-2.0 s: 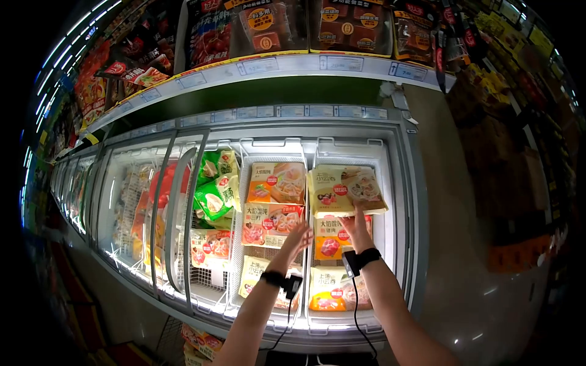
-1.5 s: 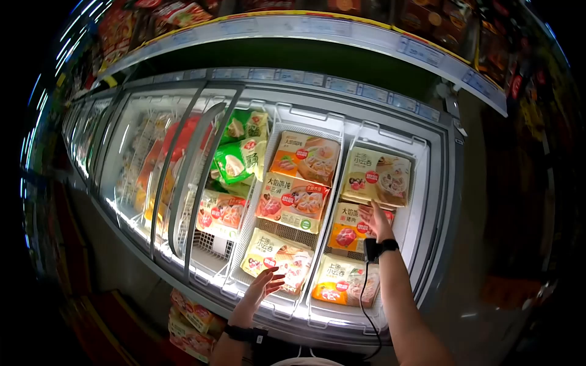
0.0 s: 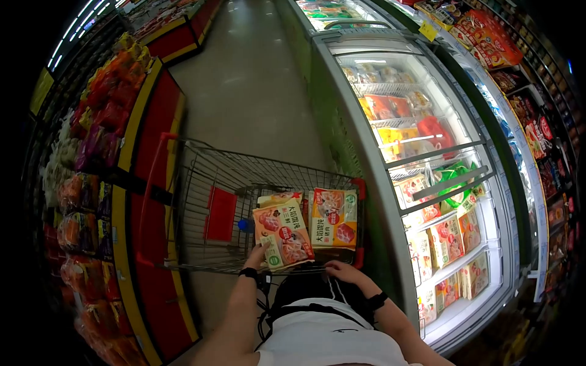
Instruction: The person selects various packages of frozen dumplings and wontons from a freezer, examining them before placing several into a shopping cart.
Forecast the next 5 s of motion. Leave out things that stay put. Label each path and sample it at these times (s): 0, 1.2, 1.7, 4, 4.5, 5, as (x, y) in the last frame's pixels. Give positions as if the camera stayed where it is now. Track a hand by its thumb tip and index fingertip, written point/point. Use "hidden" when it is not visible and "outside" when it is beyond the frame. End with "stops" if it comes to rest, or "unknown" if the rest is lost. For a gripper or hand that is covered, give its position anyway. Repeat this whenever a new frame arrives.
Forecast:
cream and peach three-delicacy wonton package: (283, 235) (276, 218) (353, 246) (426, 327) (427, 328) (436, 332)
left hand: (269, 240)/(260, 242) (261, 232)/(265, 227) (287, 269)/(328, 249) unknown
right hand: (328, 267)/(327, 264) (334, 268)/(336, 256) (407, 270)/(383, 255) (441, 354)/(433, 343) stops

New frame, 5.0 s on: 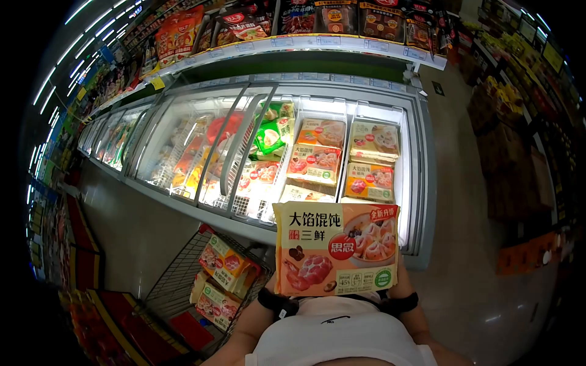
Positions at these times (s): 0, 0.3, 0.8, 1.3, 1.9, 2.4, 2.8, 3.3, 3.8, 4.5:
cream and peach three-delicacy wonton package: (336, 249) (342, 246) (350, 251) (352, 249) (347, 276) (343, 268) (331, 247) stops
left hand: (296, 249)/(316, 248) (298, 239)/(316, 236) (297, 223)/(317, 226) (305, 224)/(320, 231) (332, 241)/(346, 246) (330, 251)/(338, 246) (282, 247)/(287, 226) (274, 242)/(292, 236) (279, 237)/(295, 235) (280, 238)/(294, 235)
right hand: (396, 244)/(376, 244) (400, 247)/(381, 246) (407, 241)/(387, 240) (413, 231)/(387, 229) (357, 243)/(347, 227) (370, 236)/(358, 228) (376, 229)/(377, 220) (384, 236)/(384, 226) (384, 248)/(388, 225) (396, 259)/(391, 221)

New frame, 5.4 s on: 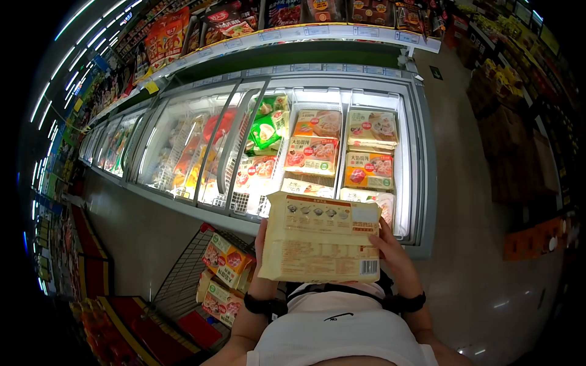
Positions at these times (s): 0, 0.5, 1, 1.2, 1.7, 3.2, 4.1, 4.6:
cream and peach three-delicacy wonton package: (320, 238) (320, 239) (320, 240) (321, 241) (322, 241) (329, 236) (384, 225) (383, 224)
left hand: (265, 218)/(287, 214) (263, 221)/(285, 215) (263, 222)/(287, 216) (266, 224)/(289, 218) (267, 225)/(289, 219) (267, 218)/(308, 216) (330, 214)/(335, 212) (315, 211)/(333, 216)
right hand: (370, 234)/(376, 214) (372, 235)/(377, 212) (373, 235)/(377, 212) (372, 234)/(376, 212) (372, 231)/(376, 210) (363, 212)/(371, 200) unknown

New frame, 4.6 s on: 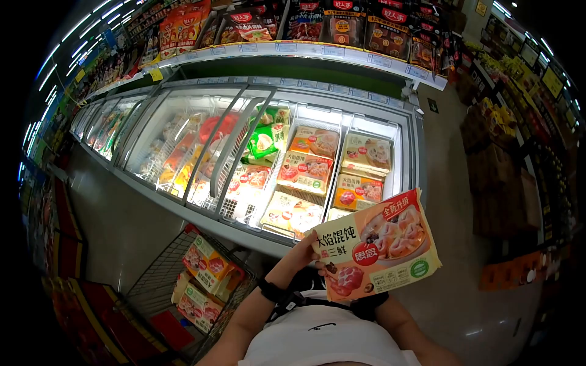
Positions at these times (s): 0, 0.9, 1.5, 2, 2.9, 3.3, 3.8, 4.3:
cream and peach three-delicacy wonton package: (376, 247) (326, 249) (321, 250) (324, 253) (324, 259) (312, 212) (302, 165) (307, 172)
left hand: (313, 228)/(329, 235) (272, 225)/(290, 224) (271, 222)/(294, 224) (279, 227)/(297, 228) (298, 264)/(299, 256) (285, 216)/(279, 211) (286, 169)/(282, 164) (286, 175)/(279, 166)

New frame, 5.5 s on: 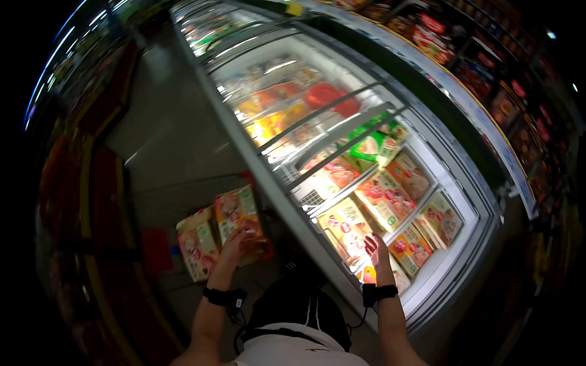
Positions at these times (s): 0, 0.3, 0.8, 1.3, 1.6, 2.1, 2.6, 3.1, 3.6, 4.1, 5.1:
cream and orange pork wonton package: (237, 213) (237, 213) (237, 213) (240, 216) (235, 211) (213, 215) (230, 247) (274, 294) (341, 267) (370, 277) (423, 248)
left hand: (243, 228)/(249, 224) (213, 256)/(217, 254) (213, 245)/(219, 247) (231, 235)/(238, 239) (227, 226)/(232, 228) (195, 230)/(202, 230) (186, 232)/(198, 235) (236, 260)/(253, 261) (316, 271)/(321, 255) (355, 256)/(357, 258) (408, 239)/(406, 233)
right hand: (376, 234)/(372, 230) (313, 224)/(309, 220) (254, 242)/(255, 242) (275, 257)/(276, 255) (280, 263)/(281, 262) (276, 250)/(276, 248) (286, 242)/(280, 237) (304, 317)/(310, 308) (365, 288)/(360, 281) (395, 292)/(386, 290) (438, 260)/(437, 258)

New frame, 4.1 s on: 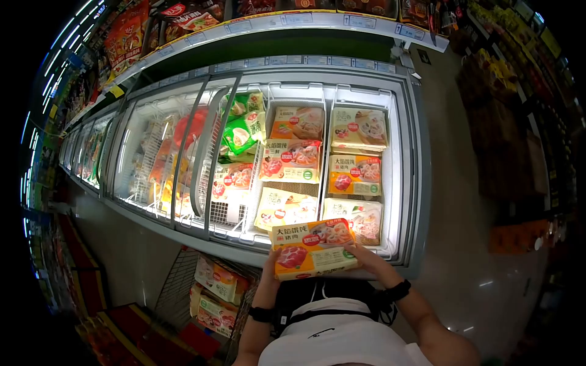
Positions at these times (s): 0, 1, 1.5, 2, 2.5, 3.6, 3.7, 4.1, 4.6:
cream and orange pork wonton package: (314, 248) (361, 168) (357, 177) stops
cream and peach three-delicacy wonton package: (217, 315) (217, 315) (217, 315) (217, 315) (217, 315) (220, 314) (218, 315) (211, 317) (205, 317)
left hand: (277, 247)/(287, 243) (336, 177)/(331, 171) (343, 195)/(343, 197) (280, 210)/(288, 209) (202, 298)/(208, 294) (224, 326)/(229, 328) (221, 327)/(227, 331) (212, 328)/(222, 329) (211, 330)/(212, 327)
right hand: (346, 245)/(341, 245) (382, 168)/(382, 165) (362, 185)/(361, 187) (350, 195)/(346, 195) (291, 212)/(283, 208) (230, 297)/(235, 295) (232, 298)/(236, 295) (235, 300)/(237, 297) (226, 298)/(228, 291)

